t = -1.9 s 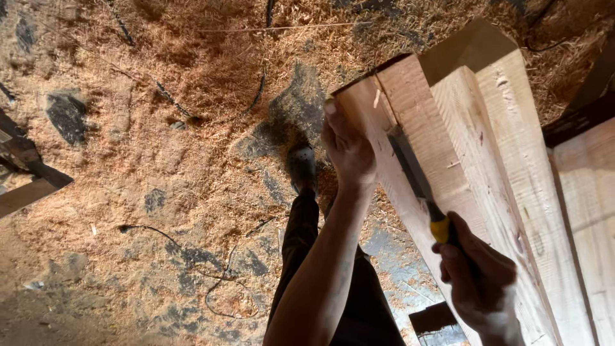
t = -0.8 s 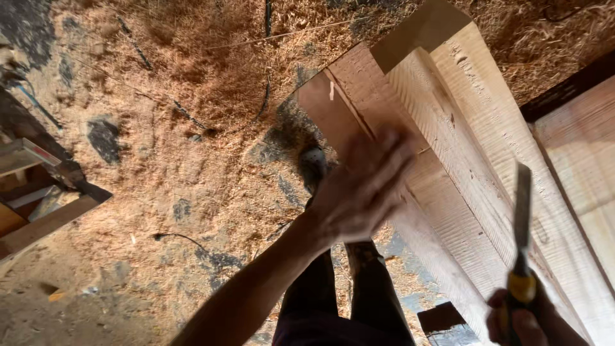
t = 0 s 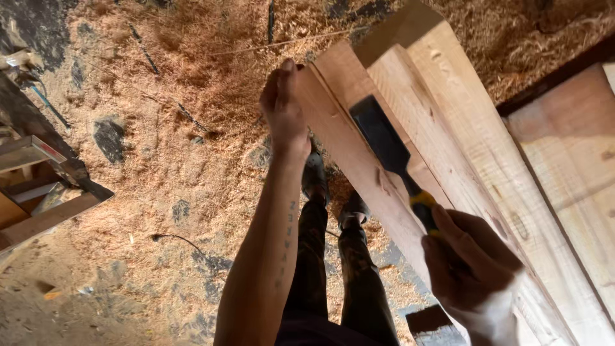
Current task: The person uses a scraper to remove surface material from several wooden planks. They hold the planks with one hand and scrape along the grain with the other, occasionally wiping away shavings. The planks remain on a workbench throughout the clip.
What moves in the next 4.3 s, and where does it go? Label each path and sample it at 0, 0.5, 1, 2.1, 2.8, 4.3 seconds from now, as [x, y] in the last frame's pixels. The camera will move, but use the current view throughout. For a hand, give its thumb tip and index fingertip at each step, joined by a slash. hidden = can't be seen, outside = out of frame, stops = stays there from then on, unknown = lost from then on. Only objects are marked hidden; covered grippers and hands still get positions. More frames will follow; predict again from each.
chisel with yellow and black handle: [406, 179] [403, 162] [404, 147] outside outside outside
left hand: [287, 63]/[296, 92] [299, 70]/[322, 87] [296, 75]/[324, 85] [413, 316]/[416, 298] [348, 110]/[336, 57] outside
right hand: [430, 236]/[440, 208] [418, 217]/[427, 190] [421, 202]/[429, 177] outside outside outside

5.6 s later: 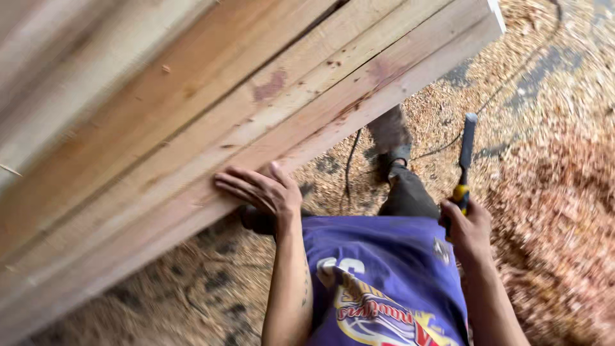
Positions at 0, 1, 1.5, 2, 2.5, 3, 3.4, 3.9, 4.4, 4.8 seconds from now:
chisel with yellow and black handle: [464, 175] [595, 171] [599, 134] [408, 178] [281, 157] [257, 137] [266, 125] [260, 115] [255, 118] [255, 118]
left hand: [273, 159]/[226, 165] [546, 111]/[498, 76] [540, 121]/[530, 109] [343, 175]/[350, 169] [252, 167]/[263, 163] [234, 185]/[237, 177] [233, 194]/[241, 178] [232, 196]/[237, 178] stops
right hand: [445, 204]/[445, 209] [567, 198]/[566, 200] [569, 165]/[563, 163] [449, 203]/[435, 182] [313, 155]/[284, 146] [279, 130]/[252, 129] [288, 118]/[267, 115] [281, 104]/[257, 107] [276, 106]/[256, 113] [273, 105]/[249, 110]

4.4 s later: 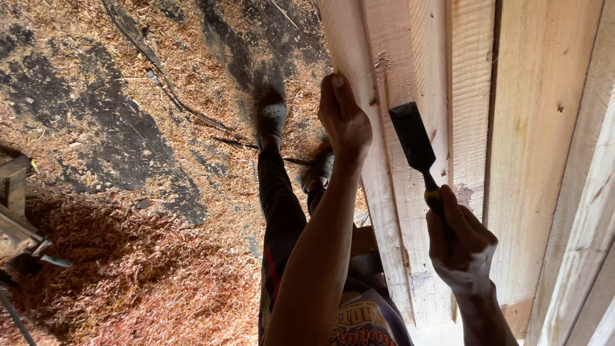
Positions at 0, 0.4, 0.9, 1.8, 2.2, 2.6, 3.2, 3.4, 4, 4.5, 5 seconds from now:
chisel with yellow and black handle: [427, 176] [424, 171] [410, 159] [419, 176] [396, 90] [464, 235] [401, 203] [395, 202] [360, 140] [414, 205] [420, 204]
left hand: [332, 78]/[352, 88] [333, 81]/[352, 93] [328, 85]/[347, 99] [345, 84]/[350, 87] [349, 83]/[341, 84] [320, 52]/[306, 46] [336, 87]/[336, 79] [318, 79]/[338, 94] [318, 74]/[335, 84] [340, 76]/[350, 85] [340, 81]/[355, 93]
right hand: [432, 208]/[439, 191] [431, 200]/[440, 176] [413, 193]/[426, 168] [421, 208]/[434, 186] [402, 151]/[418, 122] [433, 279]/[423, 253] [408, 241]/[422, 211] [405, 245]/[418, 216] [369, 201]/[377, 173] [408, 248]/[429, 225] [421, 249]/[435, 224]

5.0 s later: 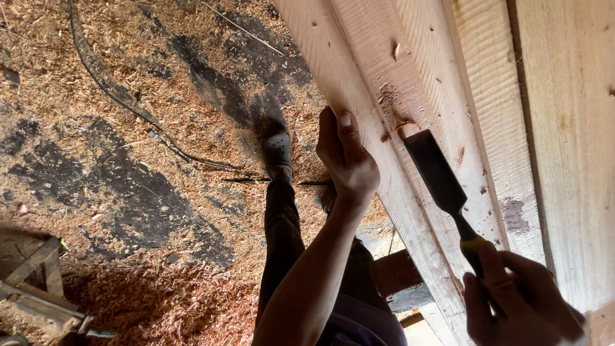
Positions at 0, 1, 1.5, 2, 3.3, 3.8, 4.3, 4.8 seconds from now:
chisel with yellow and black handle: [459, 221] outside outside outside [502, 341] [539, 336] [546, 329] [560, 334]
left hand: [337, 113]/[356, 118] [444, 330]/[473, 289] [463, 276]/[485, 246] [463, 333]/[457, 329] [447, 315]/[424, 283] [491, 312]/[480, 291] [500, 296]/[488, 283] [513, 297]/[501, 281]
right hand: [474, 273]/[483, 243] [489, 327]/[499, 308] outside outside outside outside outside/[563, 342] outside

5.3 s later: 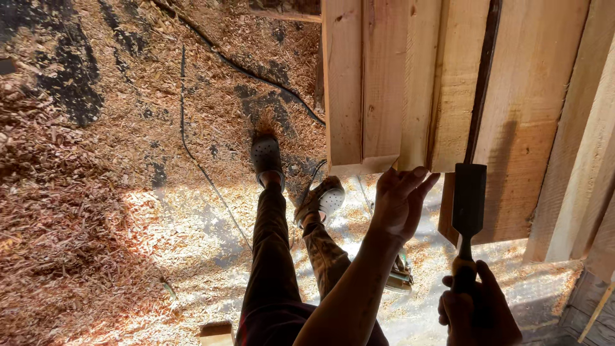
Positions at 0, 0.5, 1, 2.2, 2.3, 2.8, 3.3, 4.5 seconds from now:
chisel with yellow and black handle: [465, 243] [438, 213] [428, 188] [564, 238] [571, 242] [505, 226] [504, 241] [373, 210]
left hand: [423, 167]/[422, 158] [378, 160]/[343, 139] [360, 151]/[327, 128] [274, 94]/[280, 117] [244, 101]/[244, 118] [346, 137]/[346, 115] [348, 126]/[343, 125] [312, 31]/[298, 13]
right hand: [463, 287]/[470, 273] [442, 237]/[421, 231] [421, 216]/[431, 199] [544, 293]/[551, 257] [548, 302]/[558, 261] [500, 292]/[513, 244] [500, 300]/[512, 256] [359, 262]/[378, 231]

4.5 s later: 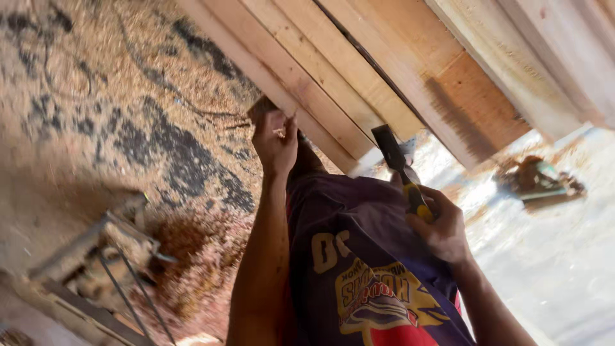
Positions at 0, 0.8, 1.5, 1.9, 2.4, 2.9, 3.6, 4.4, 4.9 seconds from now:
chisel with yellow and black handle: [404, 177] [333, 154] [342, 166] [347, 175] [331, 179] [335, 159] [361, 229] [388, 188] hidden
long pinkish plank with stepped edge: [274, 77] [274, 77] [274, 77] [274, 77] [274, 77] [274, 77] [274, 77] outside outside
left hand: [295, 116]/[284, 113] [393, 76]/[422, 35] [394, 78]/[425, 35] [394, 76]/[423, 33] [396, 75]/[424, 33] [396, 78]/[425, 36] [385, 76]/[403, 36] [227, 54]/[242, 63] [197, 23]/[214, 33]
right hand: [410, 217]/[418, 188] [303, 174]/[327, 173] [315, 187]/[336, 186] [323, 195]/[339, 190] [311, 198]/[327, 198] [314, 183]/[331, 180] [325, 221]/[336, 216] [351, 190]/[361, 186] [374, 141]/[387, 137]

